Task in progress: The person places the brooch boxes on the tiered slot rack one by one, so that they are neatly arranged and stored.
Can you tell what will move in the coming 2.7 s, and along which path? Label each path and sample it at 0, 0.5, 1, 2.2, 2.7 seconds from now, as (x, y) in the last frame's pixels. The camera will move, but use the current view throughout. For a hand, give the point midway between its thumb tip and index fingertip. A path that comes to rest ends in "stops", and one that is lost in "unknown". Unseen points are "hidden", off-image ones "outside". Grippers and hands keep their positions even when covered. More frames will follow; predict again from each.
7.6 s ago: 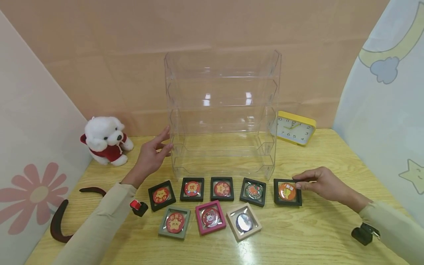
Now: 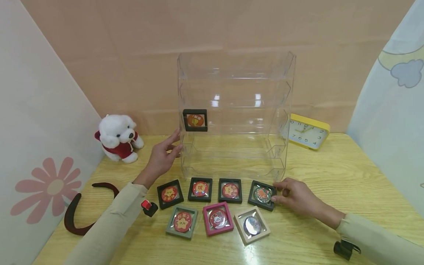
black box with green and orange brooch: (262, 195) (263, 195) (263, 195) (260, 189) (257, 174)
right hand: (277, 194) (277, 195) (278, 194) (276, 183) (274, 168)

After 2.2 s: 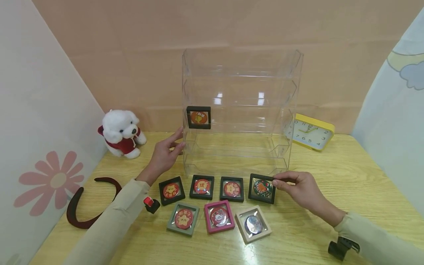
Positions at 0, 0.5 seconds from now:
black box with green and orange brooch: (262, 188) (259, 174)
right hand: (278, 183) (277, 168)

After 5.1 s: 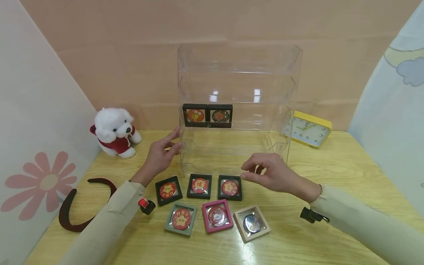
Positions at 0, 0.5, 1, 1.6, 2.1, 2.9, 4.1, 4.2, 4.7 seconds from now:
beige box with blue brooch: (252, 223) (252, 223) (252, 223) (252, 224) (253, 223) (254, 225) (256, 136) (257, 133) (257, 117)
right hand: (246, 175) (265, 211) (264, 213) (261, 215) (264, 216) (265, 213) (275, 128) (275, 124) (275, 109)

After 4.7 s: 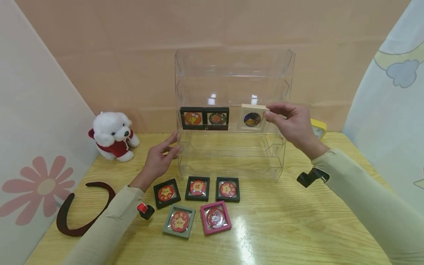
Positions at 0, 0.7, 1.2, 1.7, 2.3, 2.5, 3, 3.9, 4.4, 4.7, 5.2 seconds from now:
beige box with blue brooch: (252, 119) (246, 111) (242, 114) (241, 117) stops
right hand: (270, 111) (261, 103) (256, 105) (255, 109) (255, 110) (255, 110) (254, 110) (255, 111) (247, 129) (239, 159) (240, 182)

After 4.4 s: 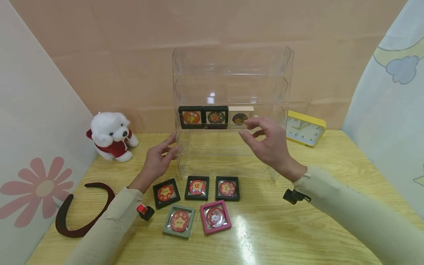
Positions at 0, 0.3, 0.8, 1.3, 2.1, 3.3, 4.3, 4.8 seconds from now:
black box with red star brooch: (227, 188) (227, 188) (227, 188) (227, 189) (227, 190) (231, 193) (245, 155) (266, 107)
right hand: (246, 128) (238, 158) (240, 182) (241, 188) (241, 189) (244, 195) (261, 148) (286, 100)

